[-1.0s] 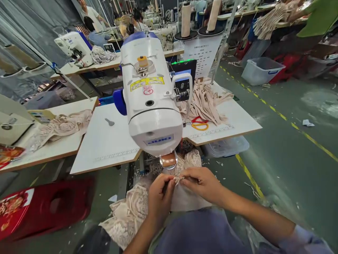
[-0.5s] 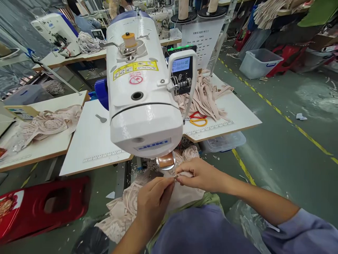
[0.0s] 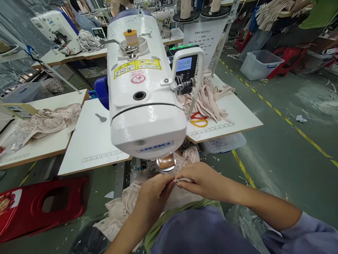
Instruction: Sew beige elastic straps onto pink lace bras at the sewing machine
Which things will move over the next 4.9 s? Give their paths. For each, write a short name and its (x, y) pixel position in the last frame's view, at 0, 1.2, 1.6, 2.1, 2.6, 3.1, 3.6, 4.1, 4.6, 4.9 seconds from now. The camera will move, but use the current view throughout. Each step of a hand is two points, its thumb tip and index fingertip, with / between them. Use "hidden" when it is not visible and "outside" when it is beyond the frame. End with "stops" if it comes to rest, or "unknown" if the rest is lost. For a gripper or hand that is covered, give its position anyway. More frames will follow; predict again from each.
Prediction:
pink lace bra: (182, 192) (176, 178) (179, 177) (195, 172) (192, 171) (188, 173) (188, 186) (148, 210) (181, 185) (184, 189)
beige elastic strap: (182, 181) hidden hidden hidden hidden hidden (172, 164) (135, 184) (167, 176) (169, 175)
left hand: (173, 180)/(175, 180) (155, 169)/(165, 164) (163, 169)/(167, 161) (162, 167)/(166, 157) (163, 171)/(166, 157) (158, 173)/(159, 162) (169, 178)/(171, 182) (136, 187)/(139, 196) (161, 175)/(164, 180) (163, 176)/(167, 179)
right hand: (177, 183)/(174, 184) (172, 163)/(167, 160) (176, 159)/(167, 152) (172, 153)/(160, 147) (173, 152)/(163, 145) (172, 153)/(164, 145) (177, 181)/(179, 185) (144, 189)/(140, 190) (164, 182)/(164, 182) (168, 177)/(165, 175)

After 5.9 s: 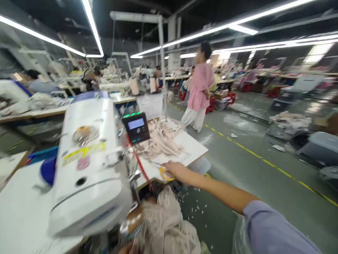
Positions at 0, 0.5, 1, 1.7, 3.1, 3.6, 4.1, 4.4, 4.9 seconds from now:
pink lace bra: (160, 240) (150, 244) (148, 250) (150, 250) (155, 226) (161, 219) (160, 220) (153, 222) (150, 219)
red and yellow scissors: (160, 188) (158, 253) outside (163, 249) (161, 162) stops

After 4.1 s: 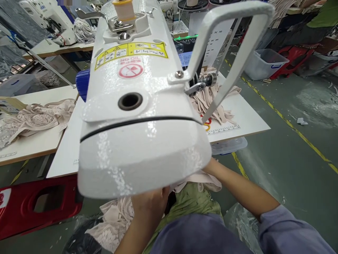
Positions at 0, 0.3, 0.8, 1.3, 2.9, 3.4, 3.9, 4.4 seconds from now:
pink lace bra: (196, 181) (187, 178) (185, 174) (189, 172) hidden hidden (198, 221) (190, 232)
beige elastic strap: hidden hidden hidden hidden hidden hidden (221, 107) (187, 191)
left hand: (166, 175)/(164, 164) (163, 176)/(160, 167) (166, 177)/(165, 172) (174, 177)/(174, 172) unknown

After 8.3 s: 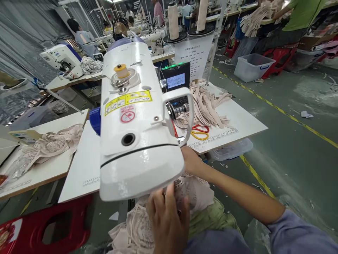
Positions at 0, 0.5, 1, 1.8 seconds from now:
pink lace bra: (193, 194) (196, 197) (195, 192) (182, 197)
left hand: (179, 195)/(171, 182) (180, 193)/(175, 177) (177, 195)/(170, 181) (171, 189)/(157, 185)
right hand: (169, 159)/(173, 161) (173, 158)/(172, 159) (170, 158)/(168, 158) (177, 181)/(181, 176)

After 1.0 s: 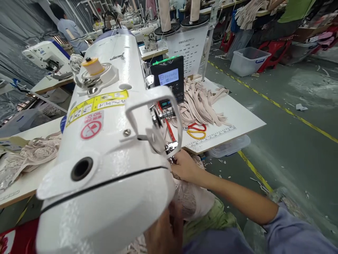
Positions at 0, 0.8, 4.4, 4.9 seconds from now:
pink lace bra: (193, 199) (179, 205) (166, 215) (165, 220)
beige elastic strap: hidden (179, 184) (164, 216) (182, 243)
left hand: (174, 203)/(165, 188) (167, 196)/(152, 191) (163, 219)/(168, 217) (172, 220)/(175, 211)
right hand: (165, 161)/(163, 162) (173, 189)/(178, 181) (189, 198)/(187, 202) (175, 218)/(172, 217)

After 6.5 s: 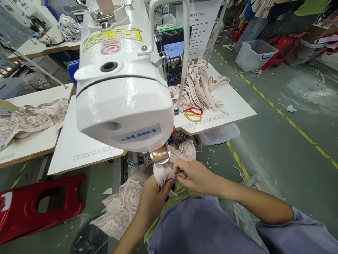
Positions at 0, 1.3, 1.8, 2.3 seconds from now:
pink lace bra: (165, 174) (161, 177) (152, 166) (155, 165)
left hand: (171, 177)/(172, 183) (156, 186)/(157, 167) (160, 175)/(161, 160) (159, 169)/(162, 155)

